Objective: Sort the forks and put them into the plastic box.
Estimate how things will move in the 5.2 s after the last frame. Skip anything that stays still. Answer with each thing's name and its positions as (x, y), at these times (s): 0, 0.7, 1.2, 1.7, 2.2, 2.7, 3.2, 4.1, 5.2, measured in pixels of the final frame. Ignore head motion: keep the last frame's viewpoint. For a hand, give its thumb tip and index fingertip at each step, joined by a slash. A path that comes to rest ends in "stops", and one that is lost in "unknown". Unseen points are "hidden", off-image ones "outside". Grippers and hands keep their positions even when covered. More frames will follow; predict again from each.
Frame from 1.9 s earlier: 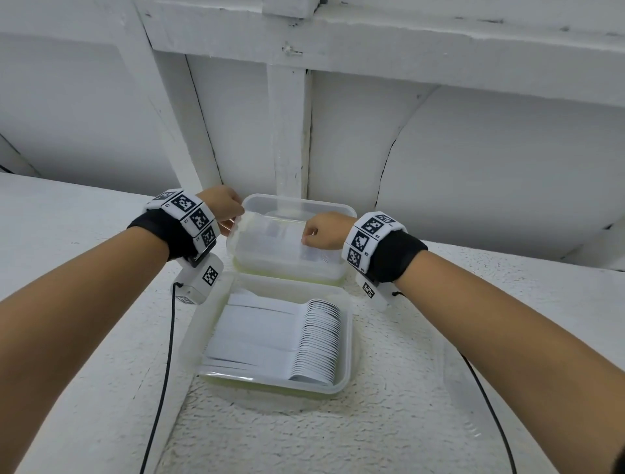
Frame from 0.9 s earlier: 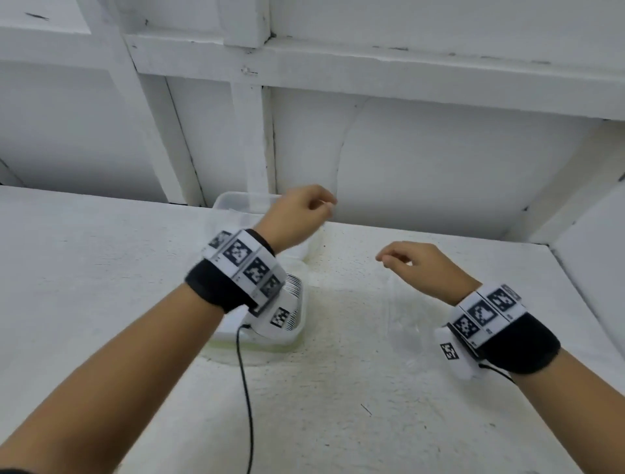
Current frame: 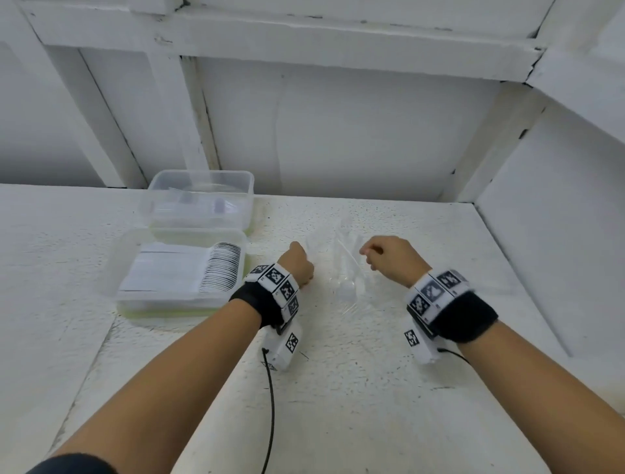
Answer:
bunch of clear plastic forks: (348, 274) (348, 274) (348, 274) (348, 274) (343, 279) (350, 277) (349, 273) (404, 247) (303, 266)
left hand: (304, 267)/(306, 261) (301, 265)/(301, 268) (345, 265)/(324, 268) (316, 258)/(312, 260) (301, 235)/(300, 265) (299, 295)/(288, 295) (282, 315)/(291, 324) (334, 251)/(321, 259) (293, 279)/(280, 284)
right hand: (370, 248)/(360, 252) (345, 239)/(355, 245) (381, 233)/(380, 231) (371, 269)/(351, 264) (362, 276)/(364, 270) (373, 271)/(379, 274) (365, 284)/(362, 276) (390, 249)/(386, 253) (306, 275)/(311, 273)

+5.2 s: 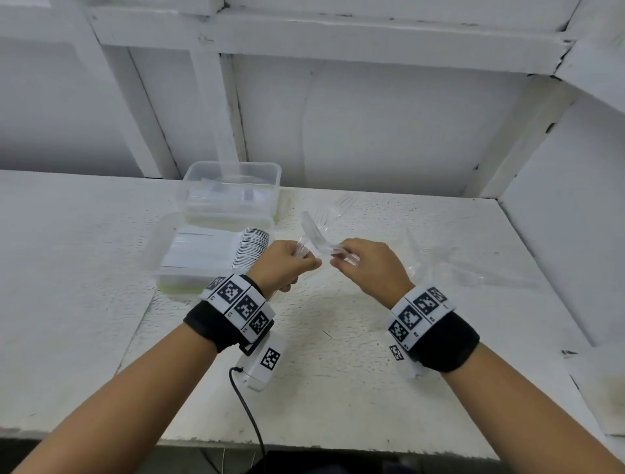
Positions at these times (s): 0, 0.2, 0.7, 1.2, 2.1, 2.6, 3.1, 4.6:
bunch of clear plastic forks: (330, 246) (316, 255) (348, 241) (344, 246) (373, 228) (340, 255) (340, 256) (317, 274)
left hand: (320, 260)/(308, 264) (309, 257)/(303, 266) (296, 257)/(304, 269) (311, 272)/(320, 281) (295, 267)/(308, 275) (310, 259)/(329, 267) (320, 273)/(333, 286) (316, 261)/(329, 286)
right hand: (332, 257)/(336, 256) (329, 264)/(322, 258) (346, 242)/(345, 244) (340, 230)/(336, 221) (362, 210)/(364, 211) (333, 241)/(333, 248) (337, 243)/(337, 250) (324, 253)/(329, 261)

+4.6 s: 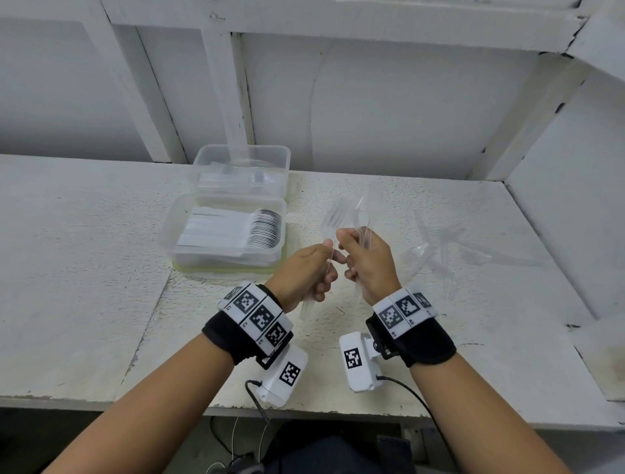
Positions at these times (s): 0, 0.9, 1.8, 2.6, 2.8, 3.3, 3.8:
bunch of clear plastic forks: (342, 239) (329, 248) (320, 256) (299, 228) (283, 221) (261, 186) (227, 153)
left hand: (332, 237)/(344, 261) (332, 246)/(343, 252) (330, 245)/(334, 248) (306, 231)/(311, 243) (285, 231)/(285, 244) (265, 196)/(263, 205) (191, 147)/(193, 151)
right hand: (338, 229)/(343, 238) (337, 236)/(333, 233) (352, 216)/(350, 208) (330, 206)/(334, 190) (305, 231)/(292, 207) (278, 188)/(268, 177) (260, 145)/(249, 141)

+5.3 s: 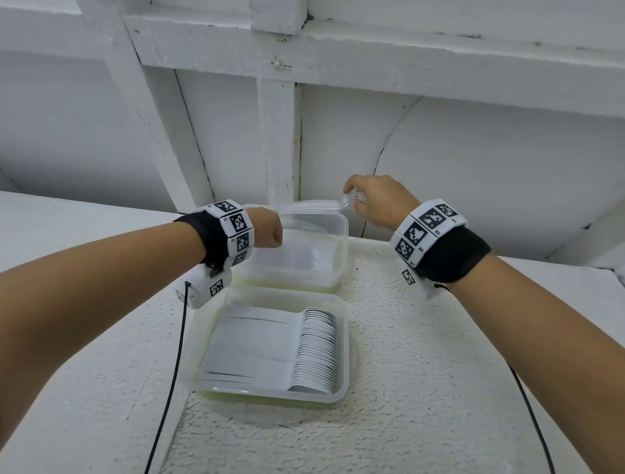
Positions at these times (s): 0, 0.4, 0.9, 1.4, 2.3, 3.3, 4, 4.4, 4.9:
bunch of clear plastic forks: (314, 206) (298, 215) (291, 236) (283, 249) stops
bunch of clear plastic forks: (584, 404) (584, 404) (584, 404) (584, 404) (584, 404) (584, 404) (584, 404) (622, 424) (591, 415)
left hand: (279, 239)/(278, 242) (276, 237)/(282, 243) (274, 241)/(278, 245) (251, 210)/(255, 211) (243, 204)/(247, 201) (513, 462)/(492, 455) (456, 461)/(465, 449) (512, 371)/(498, 366) (499, 391)/(490, 395)
right hand: (357, 195)/(345, 188) (336, 209)/(325, 203) (310, 235)/(302, 229) (292, 232)/(292, 233) (331, 219)/(336, 233) (609, 471)/(583, 454) (547, 466)/(523, 422) outside outside

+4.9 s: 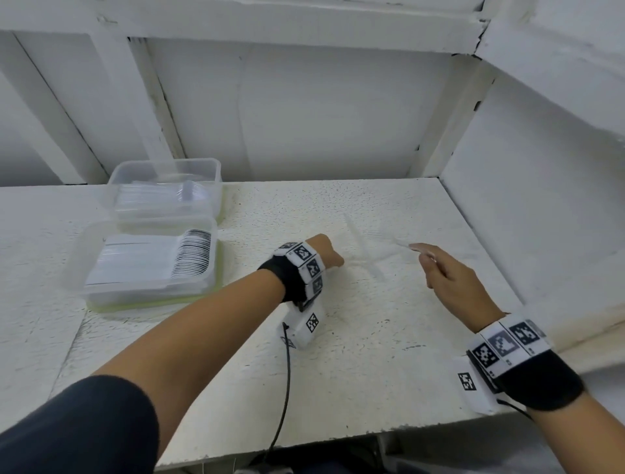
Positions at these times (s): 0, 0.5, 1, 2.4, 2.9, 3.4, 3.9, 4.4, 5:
bunch of clear plastic forks: (383, 252) (371, 247) (348, 243) (400, 249) (328, 226) (295, 236) (318, 234) (303, 234) (289, 244)
left hand: (341, 262)/(328, 261) (279, 235)/(267, 239) (262, 218)/(264, 224) (327, 223)/(316, 225) (292, 232)/(280, 244) (280, 224)/(270, 252) (257, 243)/(270, 249) (251, 247)/(260, 237) (268, 263)/(291, 270)
right hand: (421, 256)/(406, 249) (382, 235)/(362, 225) (347, 244)/(348, 240) (414, 261)/(417, 261) (329, 234)/(324, 222) (289, 248)/(289, 254) (300, 237)/(295, 234) (284, 241)/(279, 225) (280, 232)/(273, 235)

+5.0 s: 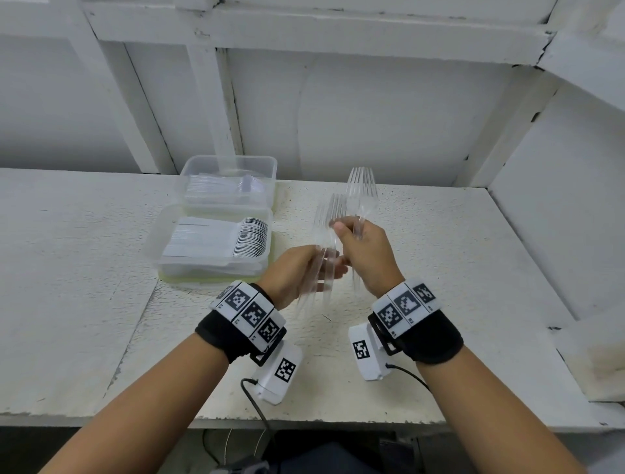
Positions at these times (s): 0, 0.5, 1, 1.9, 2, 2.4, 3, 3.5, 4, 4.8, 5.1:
bunch of clear plastic forks: (342, 235) (341, 236) (335, 239) (312, 253) (313, 256) (313, 251) (302, 263) (303, 253) (295, 256) (287, 253) (277, 235)
left hand: (322, 249)/(343, 258) (325, 239)/(339, 263) (322, 236)/(339, 267) (323, 248)/(329, 254) (321, 249)/(328, 256) (321, 247)/(337, 252) (306, 242)/(311, 244) (313, 240)/(325, 243) (311, 246)/(317, 254) (300, 268)/(280, 271) (273, 252)/(252, 250)
right hand: (336, 221)/(330, 224) (336, 225)/(333, 225) (334, 227)/(325, 224) (343, 234)/(347, 222) (340, 236)/(346, 224) (325, 237)/(328, 232) (333, 230)/(328, 232) (320, 238)/(308, 243) (327, 223)/(329, 215) (305, 251)/(287, 226) (301, 230)/(292, 220)

